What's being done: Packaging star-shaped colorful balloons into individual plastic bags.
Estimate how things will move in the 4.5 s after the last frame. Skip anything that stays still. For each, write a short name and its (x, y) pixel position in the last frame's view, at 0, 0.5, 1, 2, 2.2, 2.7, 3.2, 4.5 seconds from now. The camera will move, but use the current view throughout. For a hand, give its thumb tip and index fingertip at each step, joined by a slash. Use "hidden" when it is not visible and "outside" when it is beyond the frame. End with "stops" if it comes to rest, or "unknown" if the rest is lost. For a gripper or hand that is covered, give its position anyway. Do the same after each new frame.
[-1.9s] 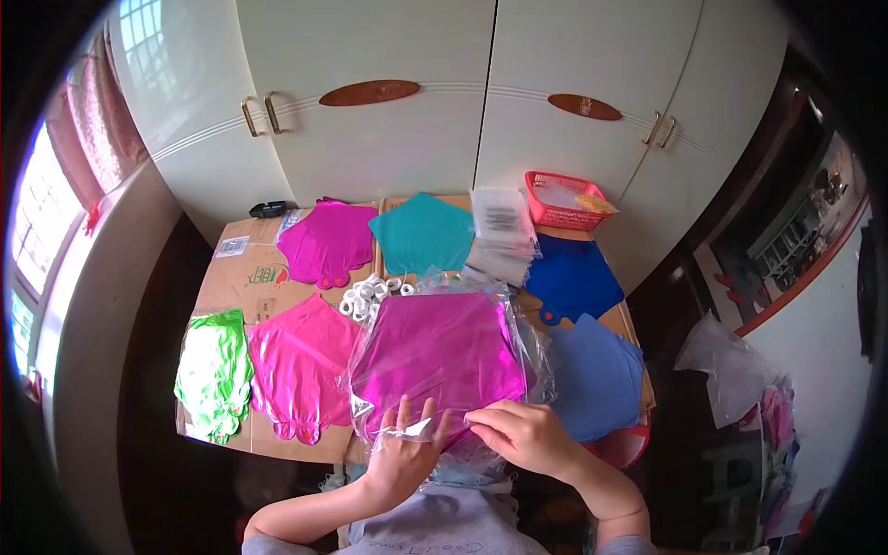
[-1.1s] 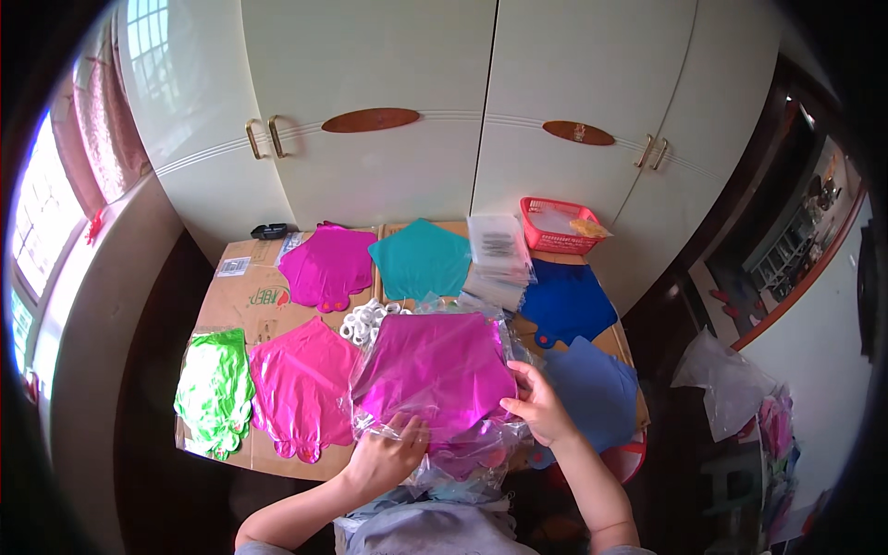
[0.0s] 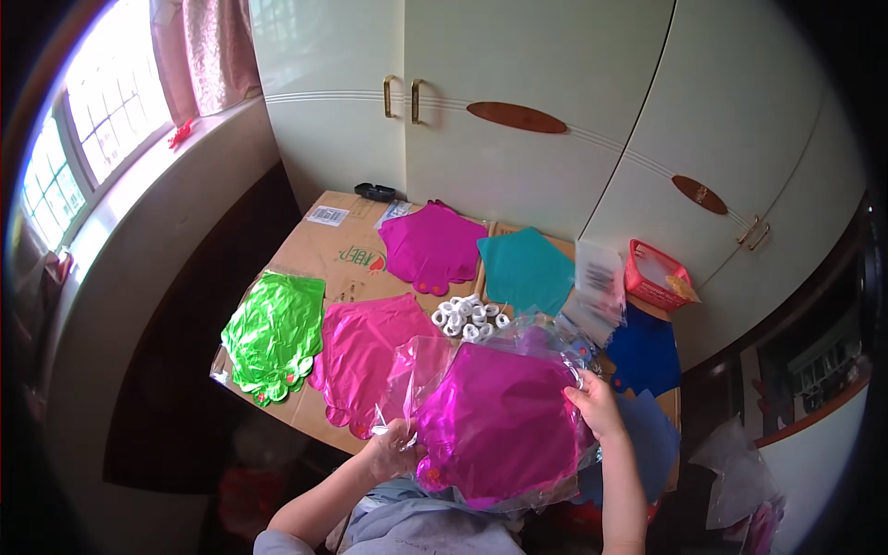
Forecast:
stack of magenta star balloons: (499, 420) (499, 421) (498, 421) (412, 308) (411, 208) (426, 239) stops
clear plastic bag: (481, 413) (487, 418) (483, 420) (591, 410) (616, 438) (613, 447) (603, 451) (610, 446)
left hand: (409, 423)/(425, 425) (438, 464)/(450, 456) (445, 487)/(456, 492) (350, 363)/(361, 361) (389, 239)/(395, 244) (425, 261)/(430, 265) (425, 261)/(429, 265) (432, 300)/(442, 287)
right hand: (565, 388)/(564, 372) (564, 372)/(562, 353) (565, 344)/(557, 351) (676, 339)/(671, 349) (668, 364)/(663, 373) (662, 395)/(656, 401) (649, 396)/(643, 402) (649, 402)/(642, 409)

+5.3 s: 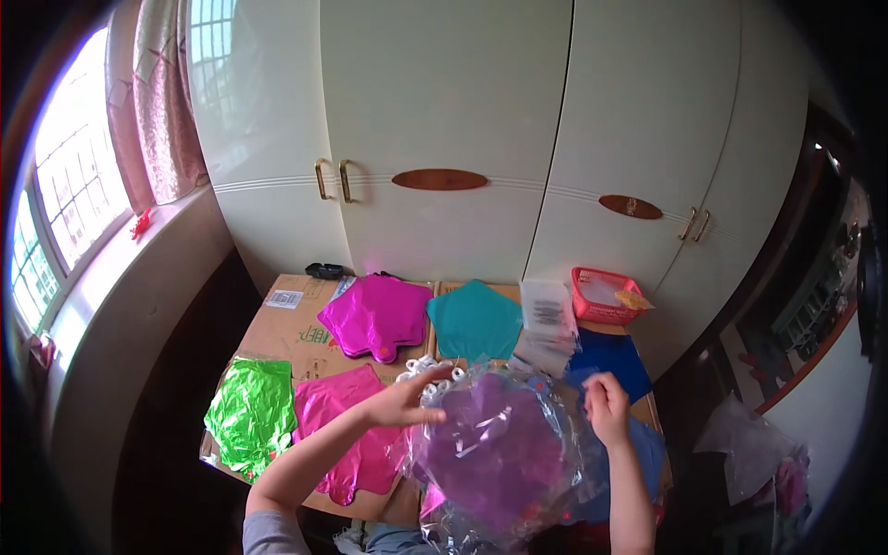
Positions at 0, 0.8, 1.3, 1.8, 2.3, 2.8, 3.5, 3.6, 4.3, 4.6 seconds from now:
clear plastic bag: (506, 437) (333, 431) (342, 416) stops
left hand: (445, 418)/(450, 370) (259, 424)/(260, 428) (418, 504)/(432, 492) (417, 500)/(423, 492) (423, 509)/(436, 499) (434, 501)/(436, 496) (428, 520)/(436, 510) (431, 513)/(435, 505) (478, 376)/(479, 373) (474, 381)/(480, 374)
right hand: (592, 383)/(586, 388) (443, 501)/(446, 479) (477, 509)/(476, 505) (468, 513)/(464, 506) (468, 513)/(464, 504) (467, 514)/(464, 508) (462, 516)/(462, 509) (463, 518)/(463, 512) (489, 377)/(489, 373) (487, 376)/(489, 377)

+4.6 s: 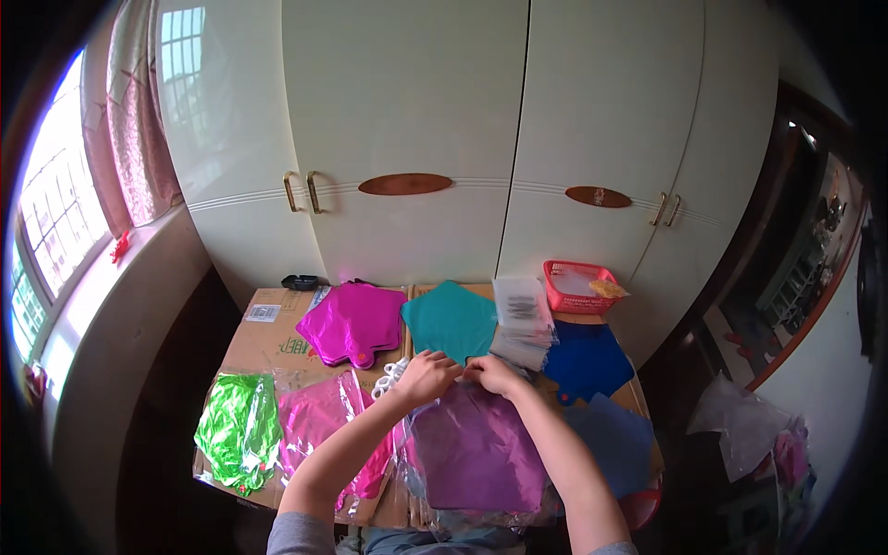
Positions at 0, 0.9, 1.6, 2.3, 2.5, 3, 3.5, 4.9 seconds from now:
left hand: (450, 380)/(456, 373) (432, 404)/(440, 385) (439, 418)/(440, 416) (419, 447)/(430, 435) (440, 461)/(446, 454) (365, 476)/(377, 470) (367, 446)/(375, 437) (416, 448)/(427, 438)
right hand: (463, 374)/(465, 375) (457, 379)/(458, 378) (453, 380)/(457, 379) (460, 394)/(457, 382) (458, 448)/(449, 425) (461, 455)/(454, 427) (465, 453)/(458, 438) (495, 462)/(492, 436)

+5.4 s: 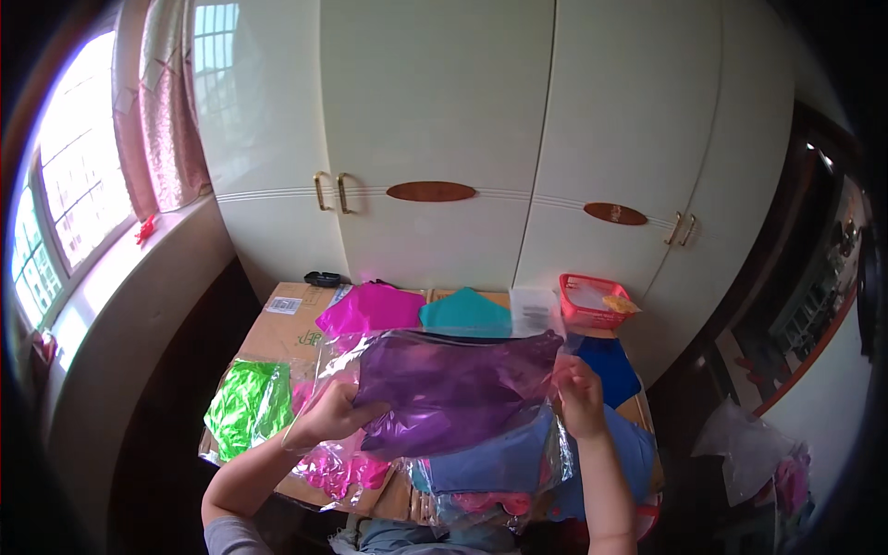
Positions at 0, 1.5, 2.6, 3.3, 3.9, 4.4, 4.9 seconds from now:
stack of purple star balloons: (455, 391) (287, 337) stops
clear plastic bag: (437, 394) (526, 411) (529, 417) (528, 414) (529, 416) (532, 418) (525, 414)
stack of green star balloons: (250, 407) (250, 407) (260, 427) stops
left hand: (383, 409)/(389, 397) (285, 355)/(285, 356) (271, 405)/(263, 372) (273, 410)/(270, 375) (214, 436)/(200, 436) (220, 416)/(217, 410) (230, 416)/(225, 402)
right hand: (560, 376)/(550, 358) (638, 365)/(629, 367) (640, 375)/(630, 377) (637, 376)/(626, 377) (638, 379)/(629, 378) (640, 381)/(632, 379) (634, 381)/(623, 380)

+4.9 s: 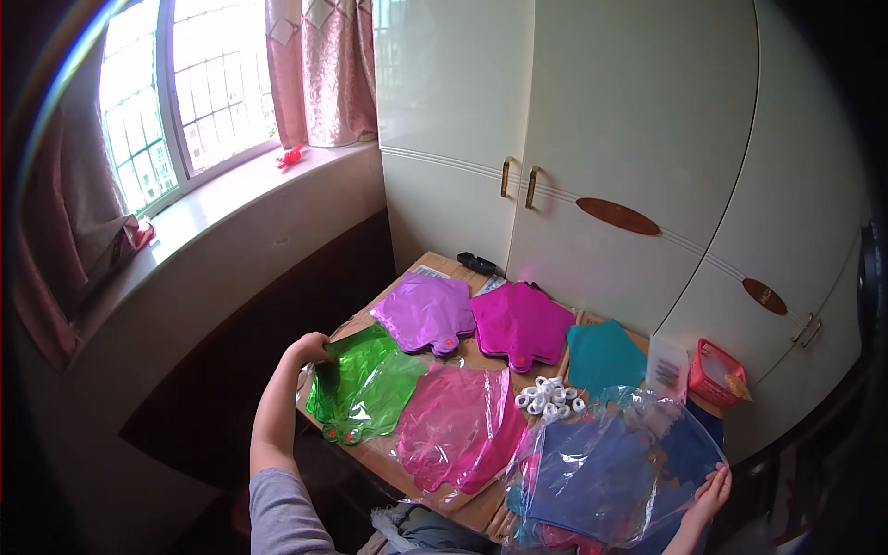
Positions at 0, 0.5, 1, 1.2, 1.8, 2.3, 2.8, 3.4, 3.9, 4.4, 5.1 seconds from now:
clear plastic bag: (441, 426) (441, 426) (441, 426) (441, 426) (441, 426) (441, 426) (441, 426) (441, 426) (441, 426) (448, 435) (538, 400)
stack of purple star balloons: (425, 312) (425, 312) (425, 312) (425, 312) (433, 314) (432, 317) (429, 328) stops
clear plastic bag: (624, 465) (622, 464) (620, 464) (620, 465) (635, 465) (632, 460) (630, 469) (608, 465) (674, 487) (640, 487) (743, 446)
stack of green star balloons: (364, 383) (361, 382) (361, 390) (367, 398) (358, 391) (358, 391) (358, 391) (368, 396) (376, 409) stops
left hand: (330, 364)/(330, 348) (333, 360)/(331, 347) (320, 388)/(320, 379) (323, 399)/(318, 391) (450, 291)/(443, 278) (454, 288)/(439, 282) (451, 293)/(436, 281) (376, 432)/(346, 397) (368, 397)/(371, 402) (396, 373)/(403, 381) (477, 417)/(476, 423)
right hand: (727, 468)/(719, 464) (724, 469)/(716, 466) (721, 467)/(713, 465) (722, 470)/(713, 467) (728, 491)/(718, 489) (718, 486)/(710, 486) (722, 491)/(713, 490) (700, 461)/(693, 462) (772, 473)/(768, 460) (721, 453)/(703, 452) unknown

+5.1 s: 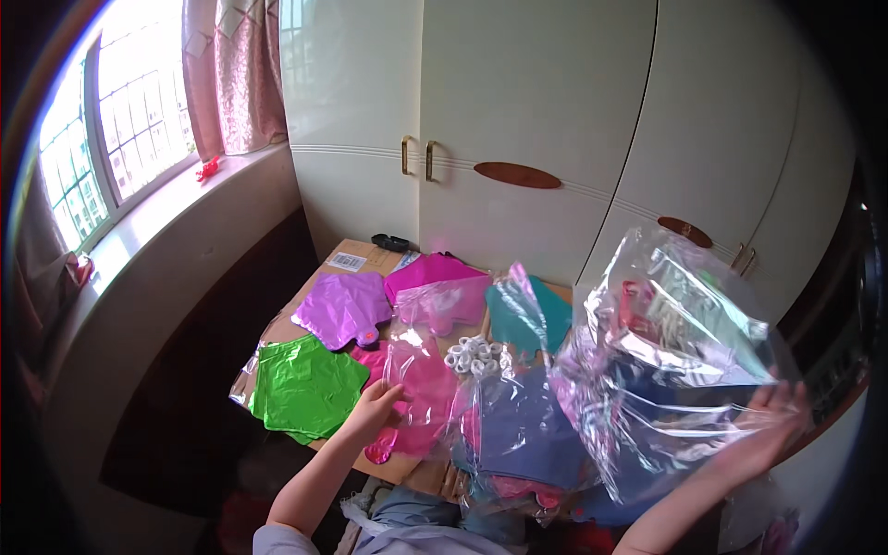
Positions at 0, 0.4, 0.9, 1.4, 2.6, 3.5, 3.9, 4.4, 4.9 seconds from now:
clear plastic bag: (455, 358) (436, 367) (436, 367) (436, 367) (419, 367) (384, 310) (394, 301) stops
clear plastic bag: (673, 364) (392, 490) (353, 476) (315, 464) (387, 409) (378, 287) stops
bagged pack of light blue star balloons: (527, 427) (527, 427) (527, 427) (527, 427) (527, 427) (526, 422) (522, 424) (510, 453) (518, 448)
left hand: (398, 384)/(400, 390) (359, 495)/(370, 401) (327, 460)/(343, 452) (319, 476)/(325, 445) (392, 387)/(411, 376) (370, 312)/(364, 278) (373, 392)/(381, 375) (445, 433)/(440, 419) (449, 422)/(444, 391)
right hand: (797, 423)/(801, 393) (428, 490)/(421, 490) (384, 534)/(378, 454) (429, 465)/(406, 440) (433, 462)/(422, 454) (468, 478)/(484, 437) (478, 474)/(478, 455) (557, 520)/(544, 514) (606, 474)/(605, 465)

